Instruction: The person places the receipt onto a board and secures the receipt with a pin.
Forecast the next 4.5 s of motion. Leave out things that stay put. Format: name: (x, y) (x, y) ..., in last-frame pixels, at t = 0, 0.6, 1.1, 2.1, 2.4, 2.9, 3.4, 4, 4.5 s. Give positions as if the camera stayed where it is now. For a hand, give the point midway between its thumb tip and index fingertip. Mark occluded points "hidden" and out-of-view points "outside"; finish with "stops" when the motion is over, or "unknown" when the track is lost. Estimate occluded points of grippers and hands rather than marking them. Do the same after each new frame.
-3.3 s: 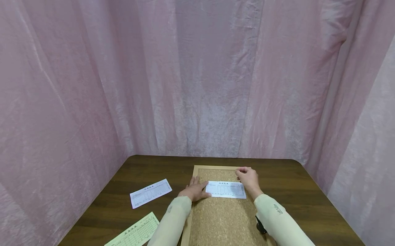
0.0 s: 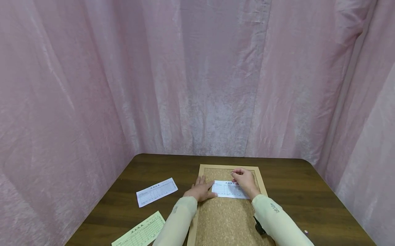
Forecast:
small dark thumbtack: (232, 172) (233, 171) (232, 173) (231, 178) (230, 179) stops
right hand: (230, 172) (230, 171) (229, 173) (229, 178) (228, 179) stops

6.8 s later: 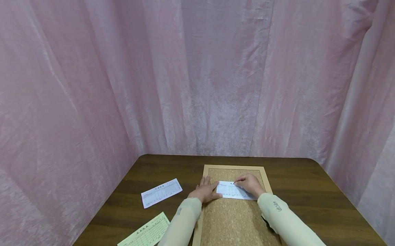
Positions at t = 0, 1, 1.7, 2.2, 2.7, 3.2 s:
right hand: (233, 182) (234, 183) (234, 183) (234, 183) (239, 184) (246, 187)

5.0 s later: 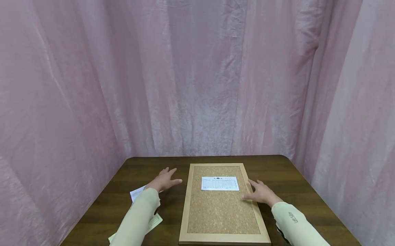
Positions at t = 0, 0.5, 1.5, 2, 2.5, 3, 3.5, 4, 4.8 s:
pale lavender receipt: (138, 194) (138, 194) (138, 194) (138, 194) (138, 194) (138, 194) (138, 194) (138, 194) (151, 188)
left hand: (177, 174) (165, 175) (137, 180) (132, 181) (134, 184) (133, 186) (132, 190) stops

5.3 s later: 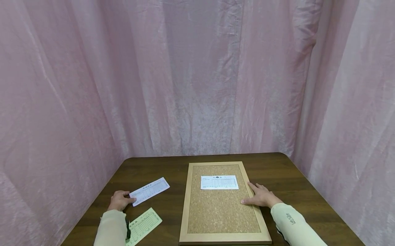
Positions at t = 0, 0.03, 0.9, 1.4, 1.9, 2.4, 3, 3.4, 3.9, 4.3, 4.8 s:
left hand: (131, 195) (131, 195) (131, 195) (132, 195) (132, 194) (132, 195) (135, 194) (136, 193) (136, 193) (136, 194) (136, 185)

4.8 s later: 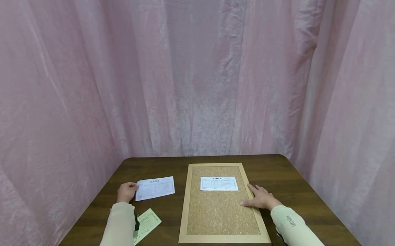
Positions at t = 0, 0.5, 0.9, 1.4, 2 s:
pale lavender receipt: (155, 188) (155, 177) (160, 170) (170, 167) hidden
left hand: (136, 185) (137, 177) (141, 170) (151, 166) unknown

